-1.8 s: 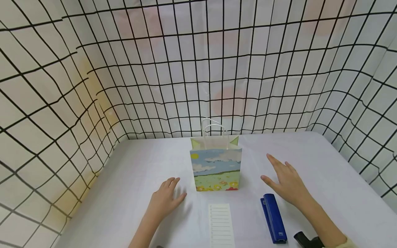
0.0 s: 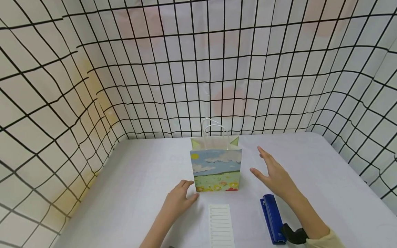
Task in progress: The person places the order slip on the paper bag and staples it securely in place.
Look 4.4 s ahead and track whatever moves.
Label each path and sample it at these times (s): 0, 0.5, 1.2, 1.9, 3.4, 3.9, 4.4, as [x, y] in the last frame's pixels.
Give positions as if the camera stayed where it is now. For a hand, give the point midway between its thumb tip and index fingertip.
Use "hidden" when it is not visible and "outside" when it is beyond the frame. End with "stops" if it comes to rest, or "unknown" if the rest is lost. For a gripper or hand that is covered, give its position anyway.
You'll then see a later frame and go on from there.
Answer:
left hand: [199, 188] [204, 189] [210, 190] [216, 196] [216, 207] stops
right hand: [256, 158] [250, 155] [248, 151] [243, 145] [237, 142] stops

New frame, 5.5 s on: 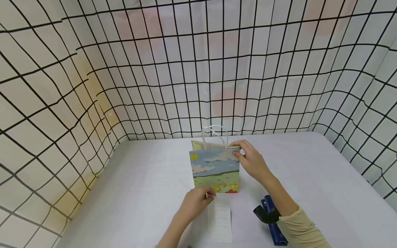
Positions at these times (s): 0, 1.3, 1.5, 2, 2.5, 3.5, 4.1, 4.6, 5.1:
white lined order slip: [219, 219] [213, 174] [214, 172] [214, 169] stops
left hand: [217, 197] [210, 164] [212, 162] [213, 158] [214, 153] [208, 149] [207, 144] [210, 148] [212, 152]

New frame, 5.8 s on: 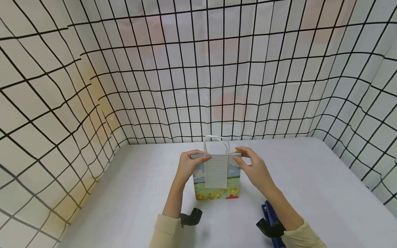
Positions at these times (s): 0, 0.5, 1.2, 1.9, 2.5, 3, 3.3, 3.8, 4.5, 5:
blue stapler: [274, 223] [274, 223] [274, 223] [275, 224] [275, 224] [276, 218] [273, 212] [271, 200] [264, 180] [269, 170]
right hand: [238, 153] [252, 167] [277, 199] [282, 226] [279, 231] [280, 220] [279, 208] [281, 192] [278, 173] [271, 164]

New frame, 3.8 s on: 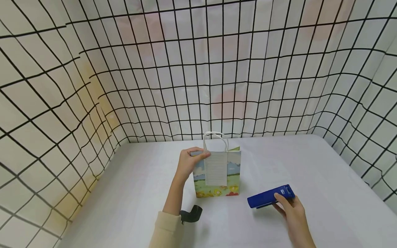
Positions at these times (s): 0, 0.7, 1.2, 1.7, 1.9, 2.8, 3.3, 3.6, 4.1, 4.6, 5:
blue stapler: [271, 197] [264, 177] [268, 167] [264, 152] [264, 148] [254, 132] [246, 126] [241, 126] [228, 132] [220, 139] [218, 141]
right hand: [281, 190] [278, 171] [271, 161] [262, 148] [260, 144] [249, 132] [242, 127] [239, 126] [228, 132] [220, 140] [218, 142]

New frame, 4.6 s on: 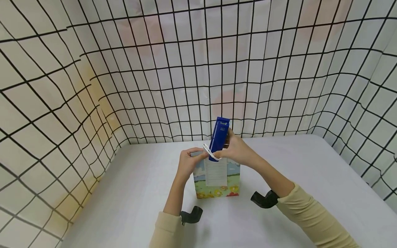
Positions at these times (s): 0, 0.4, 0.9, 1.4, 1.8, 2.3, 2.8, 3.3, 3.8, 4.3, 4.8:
left hand: [210, 152] [210, 152] [210, 153] [210, 153] [211, 153] [211, 153] [214, 154] [218, 154] stops
right hand: [219, 140] [217, 143] [218, 142] [217, 143] [217, 143] [216, 144] [217, 144] [217, 143] [217, 149] [219, 147] [219, 146]

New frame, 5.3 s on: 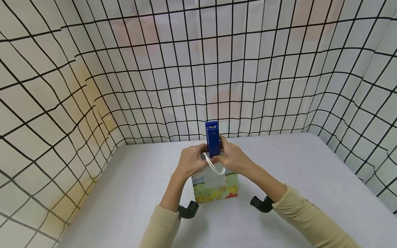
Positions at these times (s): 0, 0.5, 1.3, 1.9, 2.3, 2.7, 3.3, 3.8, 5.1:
blue stapler: [213, 141] [213, 140] [217, 135] [234, 129] [247, 125] [257, 130] [272, 146] [277, 167] hidden
left hand: [216, 154] [216, 154] [215, 153] [211, 152] [207, 149] [199, 146] [187, 150] [182, 156] unknown
right hand: [217, 145] [216, 145] [217, 142] [231, 131] [249, 123] [260, 127] [273, 142] [282, 160] unknown

